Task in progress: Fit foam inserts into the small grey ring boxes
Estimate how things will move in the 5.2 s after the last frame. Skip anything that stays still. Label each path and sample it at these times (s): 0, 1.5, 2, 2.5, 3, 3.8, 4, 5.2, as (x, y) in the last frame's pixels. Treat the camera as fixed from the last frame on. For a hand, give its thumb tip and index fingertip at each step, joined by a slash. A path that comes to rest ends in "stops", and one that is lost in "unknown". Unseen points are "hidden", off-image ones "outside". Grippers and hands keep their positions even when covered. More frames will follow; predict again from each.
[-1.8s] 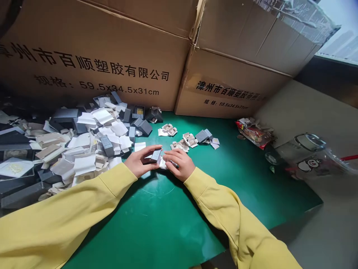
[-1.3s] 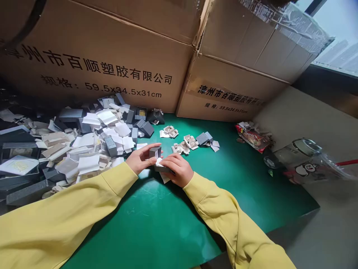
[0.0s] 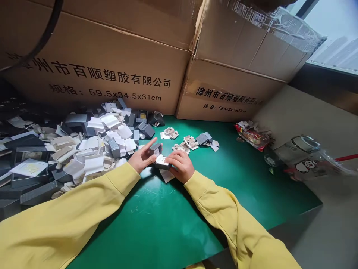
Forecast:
small grey ring box: (158, 157) (182, 149) (208, 137) (200, 144) stops
small grey ring box: (148, 132) (148, 132) (148, 132) (148, 132) (154, 138) (163, 150) stops
white and beige box insert: hidden hidden hidden hidden (171, 156) (165, 172) stops
left hand: (157, 156)/(157, 139) (177, 158)/(180, 138) (208, 147)/(214, 136) (183, 145)/(181, 126) (154, 140)/(156, 130) (156, 141)/(162, 142) (155, 140)/(162, 141) (159, 145)/(157, 142)
right hand: (167, 164)/(164, 163) (178, 157)/(176, 147) (212, 152)/(211, 137) (195, 147)/(191, 137) (174, 145)/(173, 135) (176, 145)/(171, 141) (182, 143)/(176, 136) (168, 153)/(166, 149)

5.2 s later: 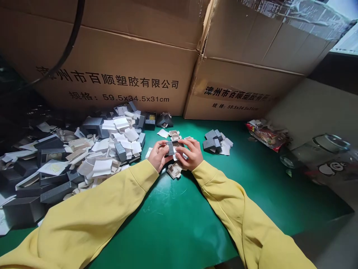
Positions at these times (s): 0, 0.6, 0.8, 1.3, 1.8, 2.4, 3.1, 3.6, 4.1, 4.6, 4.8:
left hand: (169, 146)/(167, 143) (172, 147)/(171, 149) (172, 145)/(173, 149) (174, 152)/(172, 140) (175, 156)/(174, 141) (175, 153)/(173, 138) (176, 153)/(175, 140) (171, 151)/(172, 140) (174, 153)/(175, 143) (166, 147)/(169, 137) (163, 146)/(165, 137)
right hand: (178, 153)/(176, 150) (181, 152)/(176, 152) (180, 153)/(176, 152) (182, 148)/(180, 146) (178, 153)/(175, 151) (176, 153)/(175, 152) (173, 154)/(175, 155) (180, 151)/(176, 149) (173, 154)/(174, 152) (191, 146)/(185, 145) (186, 153)/(189, 154)

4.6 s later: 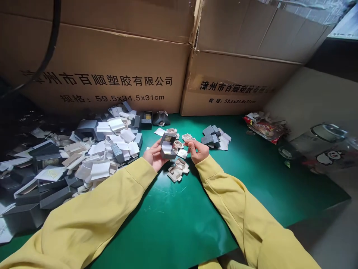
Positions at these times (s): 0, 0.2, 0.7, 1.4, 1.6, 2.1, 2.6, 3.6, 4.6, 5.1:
small grey ring box: (168, 146) (164, 146) (170, 151) (175, 154) (175, 155) (179, 157) (180, 159) (180, 158) (173, 163) (161, 151)
small white lid insert: (182, 153) (182, 153) (188, 146) (182, 146) (179, 148) (177, 149) (182, 151) (181, 151) hidden hidden
left hand: (163, 146)/(165, 136) (160, 145)/(162, 136) (166, 149)/(169, 141) (172, 150)/(174, 144) (173, 152)/(176, 144) (176, 158)/(179, 146) (176, 160)/(180, 148) (177, 160)/(179, 148) (177, 159)/(180, 152) (163, 142)/(169, 142)
right hand: (188, 144)/(182, 142) (184, 151)/(187, 152) (189, 145)/(190, 144) (188, 148)/(184, 146) (186, 150)/(179, 146) (185, 152)/(177, 147) (186, 149)/(186, 138) (184, 150)/(183, 153) (185, 154)/(179, 146) (185, 158)/(184, 157)

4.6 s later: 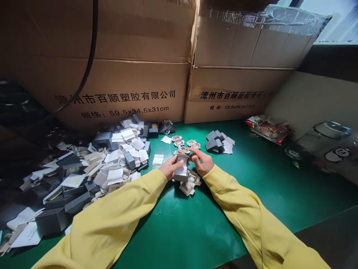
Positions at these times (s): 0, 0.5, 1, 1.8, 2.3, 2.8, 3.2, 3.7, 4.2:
small grey ring box: (181, 167) (169, 157) (167, 158) (175, 171) (175, 170) (176, 172) (176, 173) (176, 173) (178, 170)
white and beige box insert: (187, 187) (187, 187) (187, 187) (188, 171) (189, 167) (190, 169) (189, 169) (190, 172) (191, 166)
white and beige box insert: (194, 179) (194, 179) (193, 178) (192, 165) (192, 162) (193, 163) (192, 163) (194, 165) (199, 159)
left hand: (185, 162)/(187, 157) (171, 148)/(176, 148) (171, 147)/(178, 151) (180, 160)/(186, 164) (180, 160)/(186, 162) (181, 162)/(187, 164) (182, 163)/(187, 165) (182, 164)/(188, 167) (182, 160)/(187, 163)
right hand: (192, 157)/(186, 151) (192, 162)/(191, 162) (188, 173)/(193, 174) (195, 162)/(195, 162) (197, 163)/(195, 164) (198, 162)/(196, 163) (198, 161)/(196, 162) (199, 161)/(197, 162) (205, 156)/(202, 156)

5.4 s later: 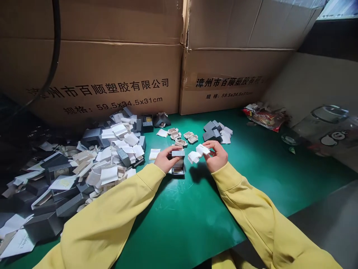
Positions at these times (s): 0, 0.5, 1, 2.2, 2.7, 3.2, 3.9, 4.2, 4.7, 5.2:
white and beige box insert: (194, 157) (194, 161) (192, 162) (184, 154) (181, 154) (180, 156) (182, 157) (182, 159) hidden hidden
white and beige box insert: (203, 150) (202, 152) (199, 154) (195, 152) (193, 154) (191, 157) (193, 153) (195, 153) (193, 150) (194, 152)
left hand: (182, 157)/(183, 149) (176, 151)/(177, 142) (194, 171)/(193, 156) (182, 149)/(189, 147) (189, 154)/(186, 149) (187, 155)/(187, 150) (191, 158)/(189, 153) (191, 159)/(193, 157) (187, 156)/(192, 156) (187, 160)/(193, 160)
right hand: (202, 149)/(205, 150) (199, 151)/(203, 151) (198, 155)/(199, 156) (195, 154)/(194, 149) (192, 156)/(194, 155) (192, 157)/(196, 159) (196, 155)/(194, 153) (195, 156)/(196, 154) (198, 155)/(197, 153) (193, 161)/(193, 148)

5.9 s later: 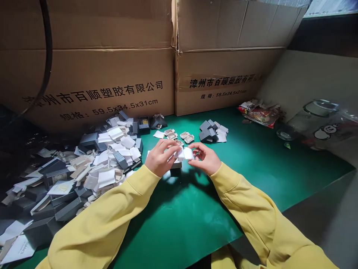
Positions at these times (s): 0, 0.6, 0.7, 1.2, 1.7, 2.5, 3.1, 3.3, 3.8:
small grey ring box: (176, 164) (176, 164) (176, 163) (175, 157) (175, 160) (181, 172) stops
white and beige box insert: (178, 154) (177, 158) (177, 158) (140, 199) (140, 199) hidden hidden hidden hidden
left hand: (177, 153)/(182, 149) (177, 155)/(183, 155) (177, 156)/(183, 156) (174, 161)/(181, 141) (180, 169)/(180, 144) (185, 161)/(185, 155) (188, 165)/(185, 152) (189, 166)/(190, 148) (185, 161)/(188, 152)
right hand: (188, 163)/(189, 150) (185, 167)/(184, 153) (184, 168)/(182, 152) (190, 158)/(188, 147) (192, 151)/(190, 148) (191, 152)/(185, 150) (188, 156)/(184, 154) (186, 160)/(183, 158) (188, 158)/(183, 154)

